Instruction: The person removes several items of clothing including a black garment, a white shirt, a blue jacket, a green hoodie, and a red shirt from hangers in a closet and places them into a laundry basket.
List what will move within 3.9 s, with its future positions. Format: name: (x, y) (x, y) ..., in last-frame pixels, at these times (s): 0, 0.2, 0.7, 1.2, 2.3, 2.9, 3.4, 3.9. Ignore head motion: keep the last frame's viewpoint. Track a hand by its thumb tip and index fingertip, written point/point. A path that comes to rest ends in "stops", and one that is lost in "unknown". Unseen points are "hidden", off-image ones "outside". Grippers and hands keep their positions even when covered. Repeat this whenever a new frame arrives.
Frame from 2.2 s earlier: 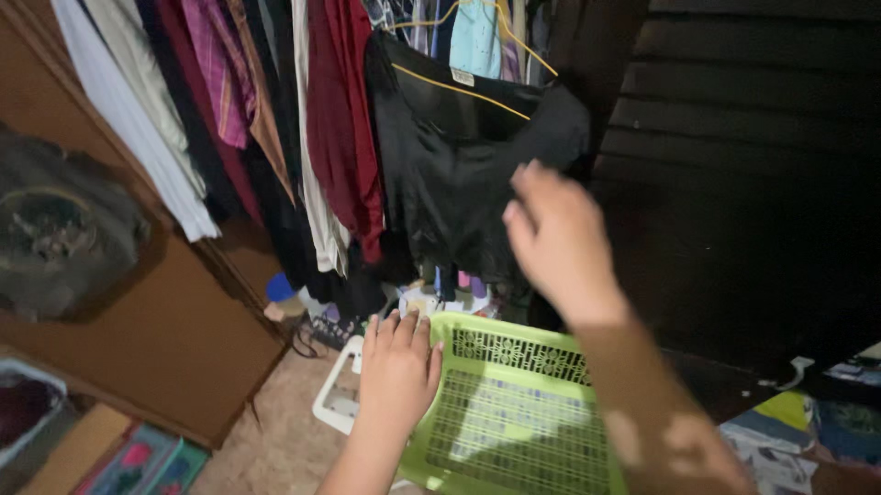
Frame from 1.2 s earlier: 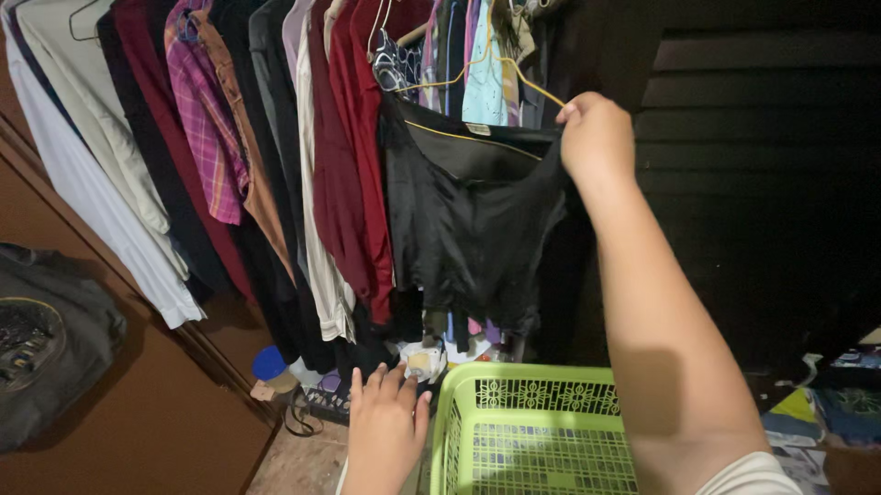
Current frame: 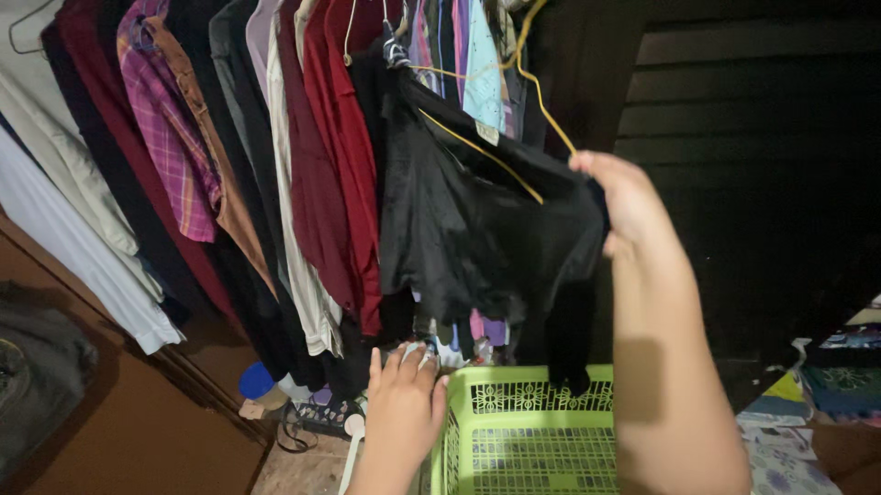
black satin top: (489, 234) (507, 275) (574, 346) (610, 444) (709, 470) (724, 474) (716, 472) (710, 469)
yellow wire hanger: (498, 117) (507, 166) (529, 277) (643, 338) (813, 311) outside hidden hidden
left hand: (443, 380)/(433, 361) (442, 372)/(433, 351) (397, 312)/(388, 273) (513, 344)/(510, 336) (650, 403)/(644, 395) (657, 377)/(649, 376) (649, 390)/(640, 390) (657, 388)/(652, 389)
right hand: (585, 159)/(574, 164) (593, 220)/(583, 232) (650, 285)/(637, 282) (656, 317)/(649, 321) (850, 288)/(834, 295) (878, 452)/outside (780, 468)/(776, 466) (684, 464)/(666, 426)

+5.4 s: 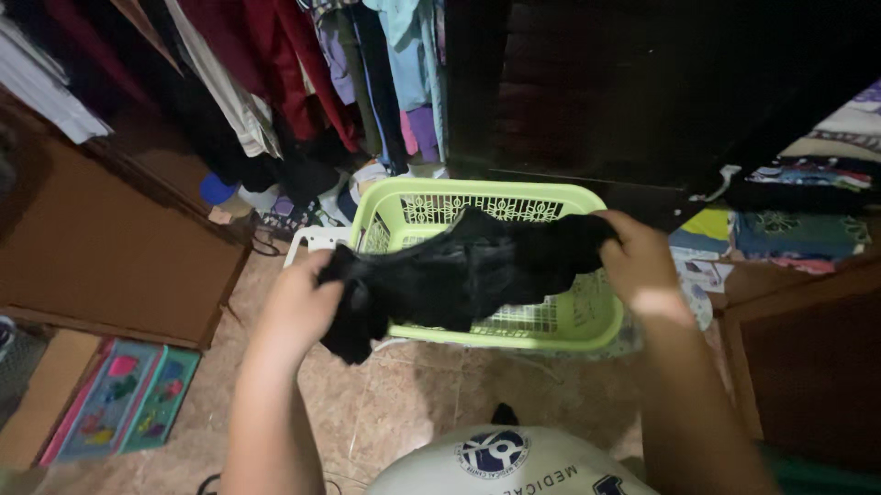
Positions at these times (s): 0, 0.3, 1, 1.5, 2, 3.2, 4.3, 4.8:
black satin top: (461, 275) (474, 349) (466, 266) (472, 272) (467, 270) (475, 249) (423, 275) (375, 248)
left hand: (334, 286)/(340, 262) (300, 380)/(324, 358) (373, 203)/(361, 189) (417, 290)/(403, 285) (428, 299)/(418, 302) (425, 267)/(417, 262) (372, 293)/(372, 287) (149, 294)/(157, 289)
right hand: (612, 244)/(599, 215) (696, 297)/(684, 294) (591, 197)/(603, 186) (536, 296)/(549, 285) (537, 302)/(555, 307) (532, 248)/(552, 216) (428, 262)/(437, 252) (208, 265)/(220, 265)

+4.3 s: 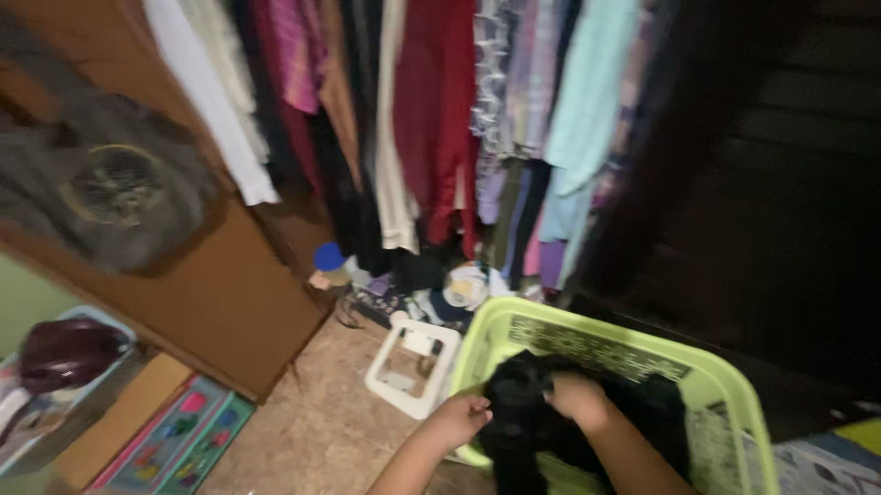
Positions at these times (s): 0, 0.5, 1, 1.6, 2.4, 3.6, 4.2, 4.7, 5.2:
black satin top: (564, 426) (443, 342) stops
white collared shirt: (213, 103) (213, 103) (213, 103) (213, 103) (213, 103) (213, 103) outside outside outside
left hand: (486, 416)/(482, 407) (296, 356)/(300, 352) (283, 299)/(282, 287) (298, 206)/(300, 201) (222, 32)/(194, 1) (270, 79)/(283, 75) (199, 68)/(204, 62) outside outside
right hand: (541, 395)/(550, 386) (351, 343)/(358, 344) (330, 260)/(334, 248) (356, 192)/(362, 186) (207, 24)/(217, 9) outside outside outside outside

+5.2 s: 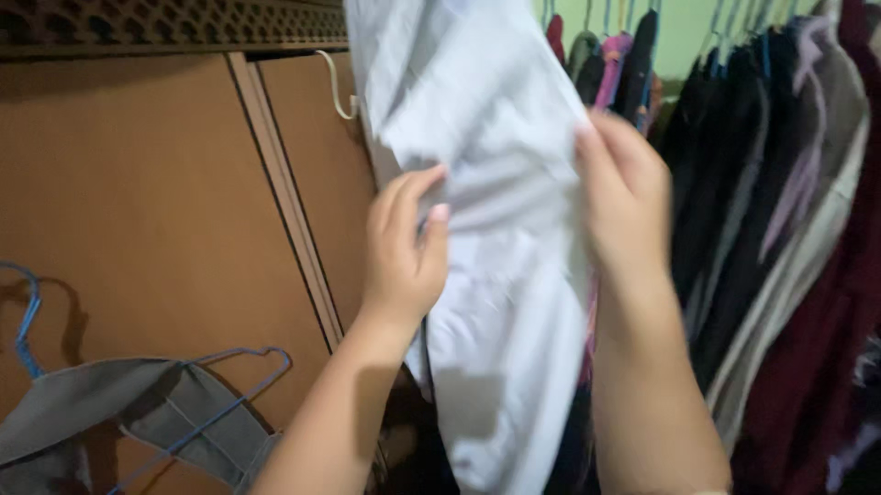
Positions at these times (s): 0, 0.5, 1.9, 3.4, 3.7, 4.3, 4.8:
white collared shirt: (496, 234) (571, 381) outside outside outside outside outside
yellow wire hanger: (572, 114) (694, 261) outside outside outside outside outside
left hand: (439, 209)/(434, 171) (507, 285)/(468, 211) outside outside outside outside outside
right hand: (585, 138)/(572, 128) (873, 442)/(835, 418) outside outside outside outside outside

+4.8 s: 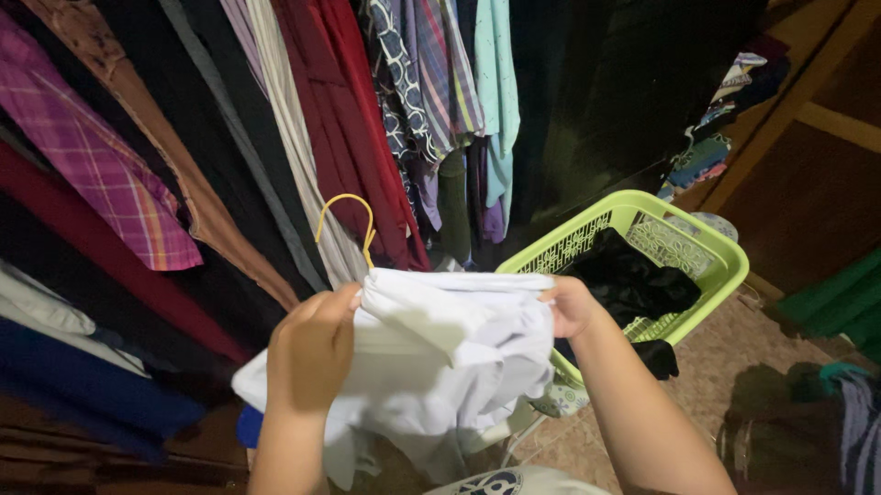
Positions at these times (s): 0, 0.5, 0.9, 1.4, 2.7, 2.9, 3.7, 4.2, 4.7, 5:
white collared shirt: (434, 357) (443, 357) (447, 366) (577, 326) (850, 155) (875, 134) (695, 325) outside (809, 218) (719, 229)
yellow wire hanger: (374, 268) (415, 290) (454, 281) (550, 287) hidden hidden hidden hidden hidden hidden
left hand: (352, 301)/(357, 288) (365, 311)/(376, 295) (406, 301)/(409, 293) (497, 305)/(501, 290) (662, 220)/(649, 220) (676, 212)/(662, 213) (563, 361)/(557, 350) (626, 448)/(618, 408) (622, 144)/(621, 125) (576, 189)/(576, 164)
right hand: (541, 294)/(509, 286) (553, 284)/(539, 298) (594, 239)/(553, 252) (629, 292)/(617, 308) (735, 244)/(732, 252) (734, 233)/(740, 236) (562, 344)/(530, 354) (846, 284)/(848, 289) (800, 110)/(785, 102) (695, 172)/(703, 145)

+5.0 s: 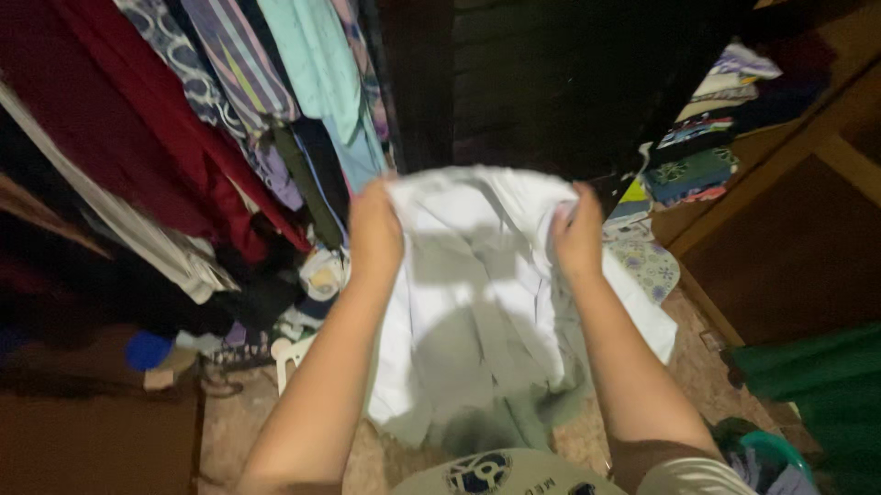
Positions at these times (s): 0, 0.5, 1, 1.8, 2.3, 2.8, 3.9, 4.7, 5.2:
white collared shirt: (482, 302) (491, 328) (473, 313) (402, 290) stops
navy blue jacket: outside outside outside outside outside outside outside (72, 299) (190, 384)
black wire hanger: hidden hidden hidden hidden hidden hidden hidden outside (85, 358)
left hand: (383, 206)/(387, 176) (407, 365)/(394, 352) (401, 300)/(395, 291) (90, 374)/(93, 362) outside outside outside outside outside
right hand: (560, 215)/(578, 185) (546, 314)/(542, 302) (507, 270)/(504, 260) (215, 320)/(215, 309) outside outside outside outside (330, 309)/(334, 298)

